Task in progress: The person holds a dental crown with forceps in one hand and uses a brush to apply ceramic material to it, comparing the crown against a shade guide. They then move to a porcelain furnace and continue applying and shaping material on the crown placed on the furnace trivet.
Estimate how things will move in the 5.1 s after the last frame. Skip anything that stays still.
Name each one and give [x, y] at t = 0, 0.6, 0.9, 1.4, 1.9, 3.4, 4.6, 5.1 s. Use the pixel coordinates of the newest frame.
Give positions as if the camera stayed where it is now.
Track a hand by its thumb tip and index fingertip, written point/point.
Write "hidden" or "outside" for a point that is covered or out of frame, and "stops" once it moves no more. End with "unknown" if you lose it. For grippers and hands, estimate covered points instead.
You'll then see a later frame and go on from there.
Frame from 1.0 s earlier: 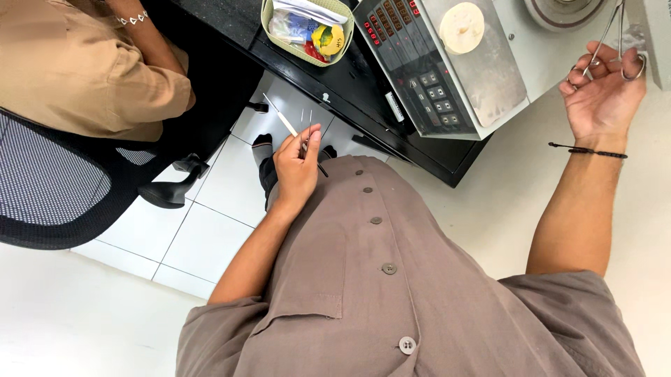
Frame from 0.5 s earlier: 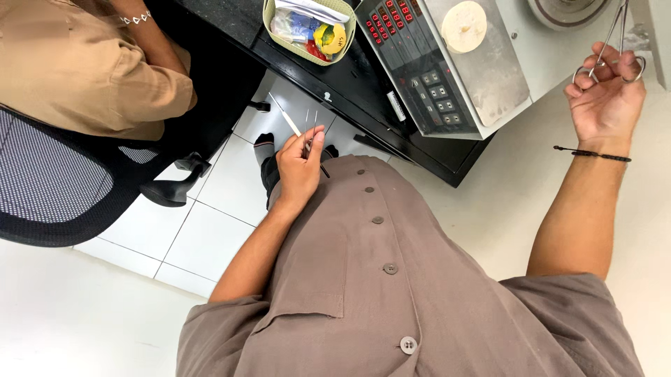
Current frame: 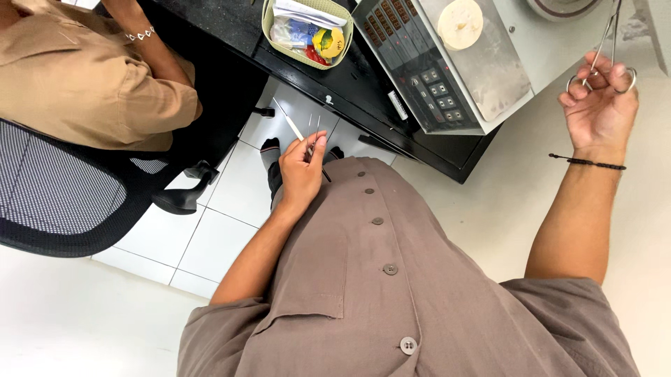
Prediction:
steel ring-handled forceps: [607, 52] [543, 128] [508, 151] [506, 153] [544, 163] [457, 123] [538, 109] [557, 80]
honeycomb firing tray with dental crown: hidden [587, 62] [548, 82] [529, 92] [598, 93] stops
round cream firing trivet: [460, 23] [460, 23] [460, 23] [460, 23] [460, 23] [509, 67] hidden hidden
left hand: [323, 139]/[323, 131] [324, 145]/[324, 139] [325, 147]/[325, 140] [326, 147]/[327, 141] [325, 145]/[325, 139] [318, 152]/[319, 144] stops
right hand: [619, 69]/[593, 70] [548, 158]/[529, 149] [512, 177]/[501, 167] [510, 174]/[503, 169] [545, 186]/[531, 177] [458, 139]/[439, 130] [547, 119]/[522, 109] [583, 81]/[555, 82]

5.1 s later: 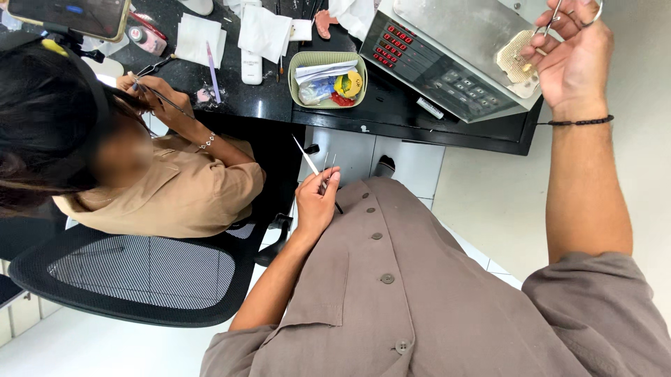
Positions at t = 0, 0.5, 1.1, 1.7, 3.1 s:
steel ring-handled forceps: [559, 13] [554, 10] [425, 109] [320, 170] [365, 151]
white brush and tweezers bunch: [316, 171] [318, 171] [323, 171] [309, 162] [355, 147]
left hand: [337, 174]/[337, 168] [340, 175]/[339, 169] [343, 174]/[344, 169] [325, 161]/[330, 166] [371, 147]/[371, 153]
right hand: [589, 2]/[558, 16] outside/[554, 2] [429, 148]/[425, 128] [400, 149]/[421, 109] [364, 174]/[366, 176]

